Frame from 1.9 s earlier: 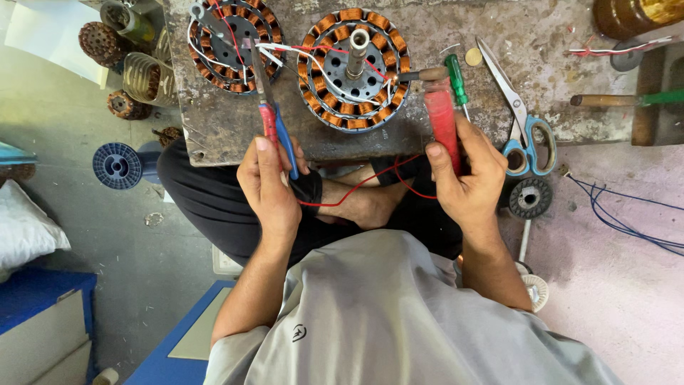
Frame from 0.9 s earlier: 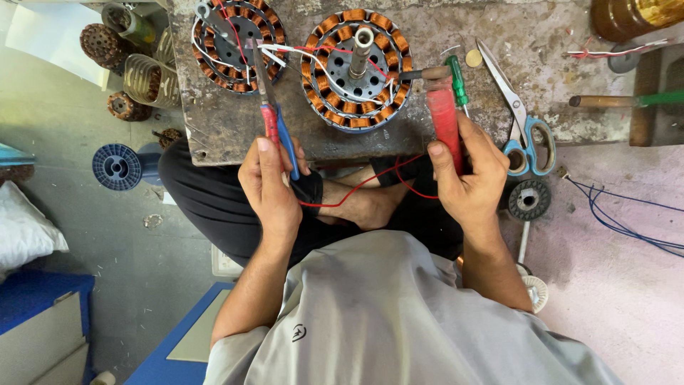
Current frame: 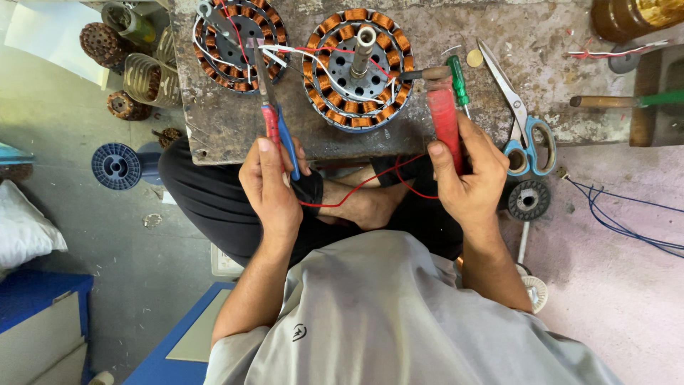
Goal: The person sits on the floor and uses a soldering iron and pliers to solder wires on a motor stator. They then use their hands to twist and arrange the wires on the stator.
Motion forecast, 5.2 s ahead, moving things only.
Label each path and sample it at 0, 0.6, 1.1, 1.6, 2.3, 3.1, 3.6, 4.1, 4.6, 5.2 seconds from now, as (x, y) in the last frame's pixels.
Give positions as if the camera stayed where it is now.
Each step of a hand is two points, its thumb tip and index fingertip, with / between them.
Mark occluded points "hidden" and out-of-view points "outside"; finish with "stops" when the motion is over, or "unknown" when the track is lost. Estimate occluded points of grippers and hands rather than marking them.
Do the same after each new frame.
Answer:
red-handled soldering iron: (442, 111) (444, 110) (463, 131) (428, 162) (418, 157) (419, 154) (420, 157) (425, 161) (420, 156) (422, 156)
right hand: (432, 141)/(454, 111) (438, 141)/(457, 115) (443, 156)/(455, 135) (415, 170)/(443, 144) (411, 161)/(437, 142) (408, 159)/(437, 137) (407, 163)/(437, 140) (411, 164)/(442, 145) (406, 163)/(435, 139) (407, 162)/(438, 137)

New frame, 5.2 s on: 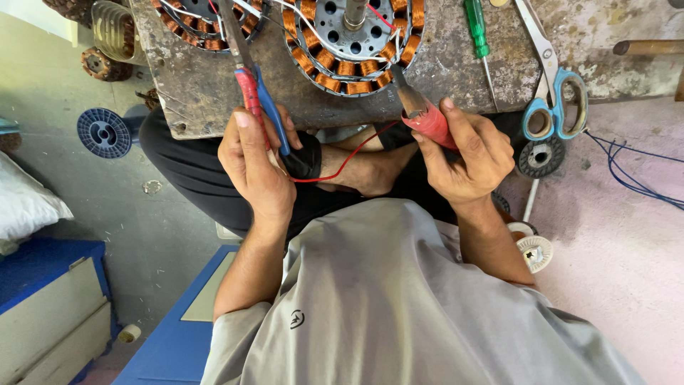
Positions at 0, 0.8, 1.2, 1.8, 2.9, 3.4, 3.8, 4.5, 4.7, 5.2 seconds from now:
red-handled soldering iron: (430, 122) (432, 122) (432, 122) (490, 157) (433, 120) (436, 123) (463, 138) (434, 121) stops
right hand: (413, 128)/(450, 99) (415, 129)/(451, 101) (413, 129)/(451, 100) (448, 142)/(497, 123) (414, 130)/(451, 96) (419, 130)/(459, 98) (432, 139)/(485, 113) (415, 131)/(453, 99) stops

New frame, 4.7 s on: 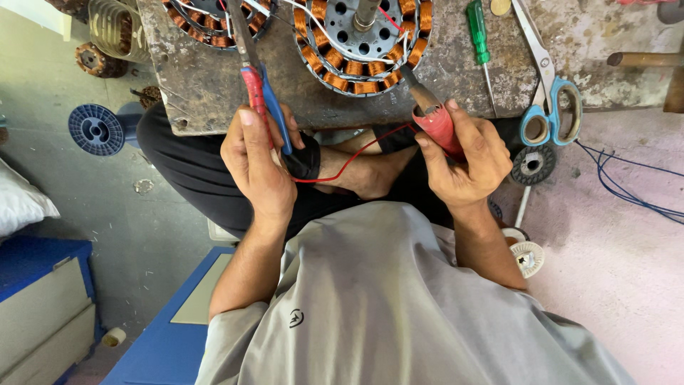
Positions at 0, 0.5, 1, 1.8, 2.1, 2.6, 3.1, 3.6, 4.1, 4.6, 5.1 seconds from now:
red-handled soldering iron: (436, 123) (439, 124) (453, 137) (428, 134) (430, 134) (460, 146) (429, 131) stops
right hand: (417, 133)/(455, 102) (418, 133)/(457, 104) (425, 144)/(472, 115) (409, 145)/(445, 112) (409, 144)/(445, 111) (429, 151)/(468, 125) (412, 144)/(446, 112) (412, 142)/(448, 110) (414, 143)/(449, 111) (419, 145)/(453, 114) (415, 145)/(448, 118)

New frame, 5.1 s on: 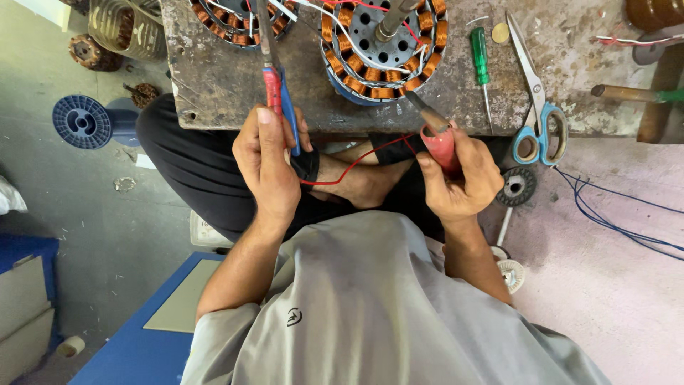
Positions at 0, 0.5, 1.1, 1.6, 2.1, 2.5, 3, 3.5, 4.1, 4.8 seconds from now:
red-handled soldering iron: (439, 142) (440, 140) (442, 140) (460, 138) (472, 97) (463, 99) (462, 100) (497, 111) (455, 105) (458, 106)
right hand: (421, 152)/(454, 128) (422, 149)/(457, 123) (424, 149)/(459, 123) (436, 149)/(468, 126) (454, 128)/(471, 97) (443, 125)/(465, 97) (443, 125)/(467, 97) (469, 136)/(477, 117) (437, 131)/(463, 102) (439, 131)/(465, 102)

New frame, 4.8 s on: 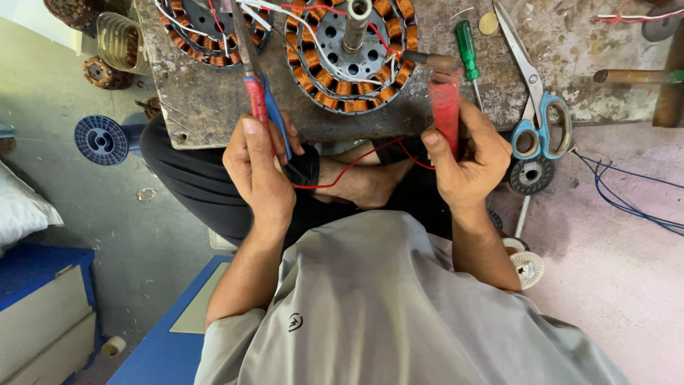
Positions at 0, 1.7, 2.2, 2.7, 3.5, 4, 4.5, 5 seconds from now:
red and blue handled pliers: (256, 82) (573, 72) (433, 191) hidden hidden hidden hidden hidden
red-handled soldering iron: (445, 102) (625, 104) (456, 209) (367, 159) hidden hidden hidden hidden
right hand: (426, 129)/(453, 96) (565, 127)/(531, 114) (448, 233)/(459, 213) (359, 180)/(367, 173) (423, 63)/(420, 55) (428, 71)/(436, 52) (516, 94)/(567, 68) (533, 73)/(583, 37)

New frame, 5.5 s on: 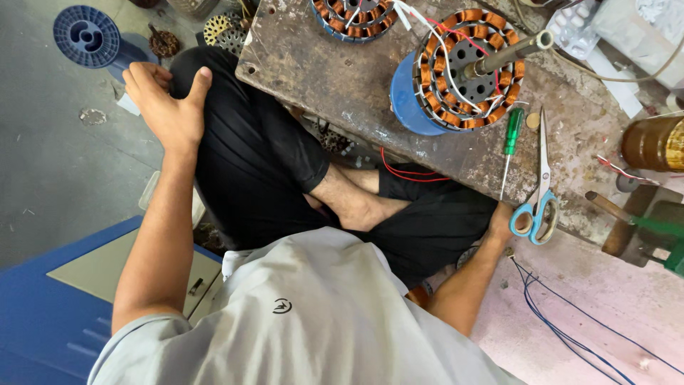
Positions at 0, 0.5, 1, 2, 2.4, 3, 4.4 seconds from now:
white and red stator lead wires: (419, 17) (419, 17) (419, 17) (419, 17) (419, 17) (547, 57) (602, 113)
left hand: (209, 66)/(163, 68) (210, 66)/(165, 68) (210, 65)/(166, 70) (416, 104)/(417, 67) (413, 66)/(434, 41) (539, 75)/(550, 57) (564, 116)/(595, 97)
right hand: (514, 176)/(545, 169) (516, 174)/(549, 167) (512, 176)/(543, 168) (437, 241)/(448, 235) (438, 154)/(549, 110) (587, 157)/(636, 111) (611, 125)/(667, 100)

